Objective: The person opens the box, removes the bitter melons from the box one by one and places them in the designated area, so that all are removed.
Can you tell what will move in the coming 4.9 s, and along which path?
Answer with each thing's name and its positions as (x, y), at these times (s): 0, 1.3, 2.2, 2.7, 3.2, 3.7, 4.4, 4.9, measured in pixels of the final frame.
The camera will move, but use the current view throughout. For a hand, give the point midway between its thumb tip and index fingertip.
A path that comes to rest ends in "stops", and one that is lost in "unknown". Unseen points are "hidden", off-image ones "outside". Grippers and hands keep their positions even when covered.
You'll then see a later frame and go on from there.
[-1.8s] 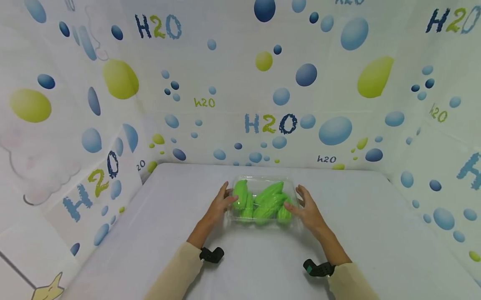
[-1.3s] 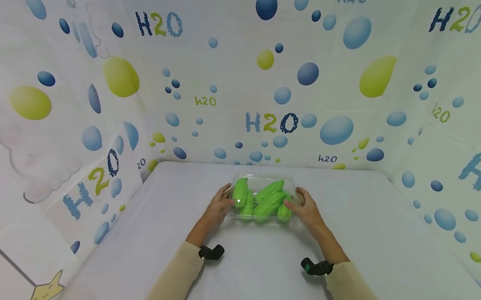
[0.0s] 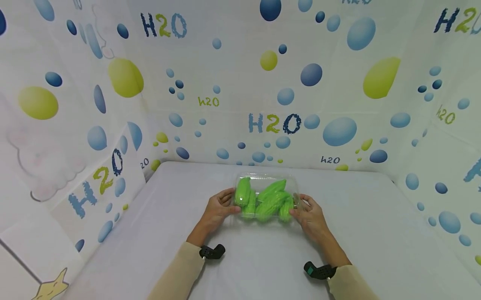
left hand: (232, 198) (231, 208) (227, 205) (226, 199) (227, 190) (229, 192) (230, 194) (229, 196)
right hand: (288, 203) (289, 209) (284, 197) (285, 188) (291, 184) (294, 171) (297, 167) (293, 178)

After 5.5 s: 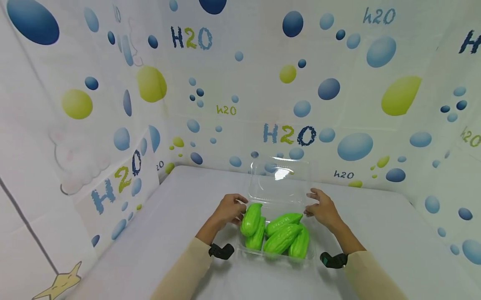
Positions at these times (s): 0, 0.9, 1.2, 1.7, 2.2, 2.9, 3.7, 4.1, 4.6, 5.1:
green bitter melon: (283, 239) (283, 239) (283, 239) (283, 239) (283, 239) (279, 238) (270, 235) (265, 233) (263, 234) (266, 229)
left hand: (241, 206) (238, 206) (238, 206) (236, 204) (239, 196) stops
right hand: (303, 198) (299, 202) (300, 201) (307, 198) (295, 204) (281, 222) (271, 227) (262, 223) (257, 228) (260, 220)

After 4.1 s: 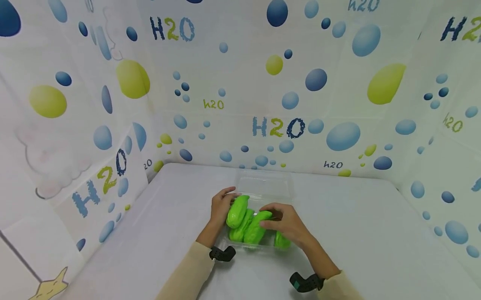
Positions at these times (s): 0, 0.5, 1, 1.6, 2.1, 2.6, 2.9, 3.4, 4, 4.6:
green bitter melon: (257, 227) (254, 228) (258, 223) (273, 207) (296, 200) (303, 200) (307, 200) (307, 206) (307, 214) (307, 218)
right hand: (253, 217) (248, 223) (251, 214) (267, 196) (291, 187) (298, 188) (303, 189) (303, 195) (300, 203) (299, 206)

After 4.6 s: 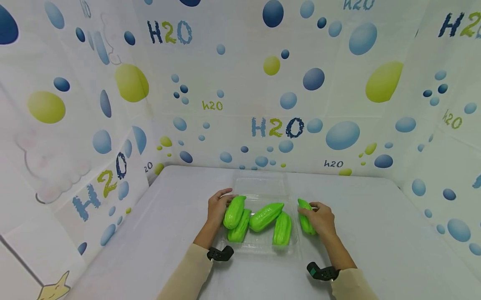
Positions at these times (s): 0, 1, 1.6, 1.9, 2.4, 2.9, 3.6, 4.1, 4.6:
right hand: (299, 206) (297, 207) (297, 206) (296, 201) (279, 192) (247, 196) (224, 202) (230, 200) (228, 207)

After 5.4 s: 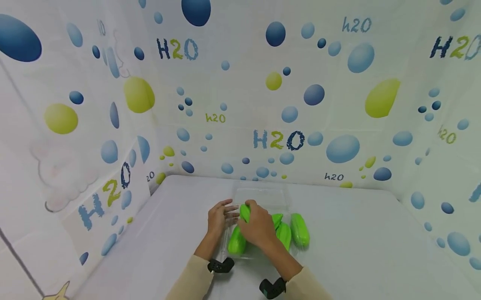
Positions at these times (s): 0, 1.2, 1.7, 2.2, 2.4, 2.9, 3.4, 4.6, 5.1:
green bitter melon: (247, 216) (265, 212) (276, 210) (289, 208) (296, 207) (308, 209) (313, 218) (313, 227) (314, 229)
right hand: (237, 209) (256, 206) (267, 204) (279, 201) (286, 199) (300, 201) (306, 208) (307, 214) (309, 211)

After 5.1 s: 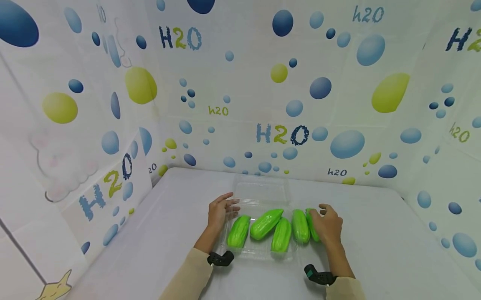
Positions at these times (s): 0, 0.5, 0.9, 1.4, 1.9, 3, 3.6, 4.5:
green bitter melon: (266, 224) (266, 224) (266, 224) (262, 228) (258, 232) (253, 232) (251, 233) (269, 212)
right hand: (311, 208) (299, 202) (276, 206) (267, 212) (258, 213) (241, 224) (236, 225) (257, 201)

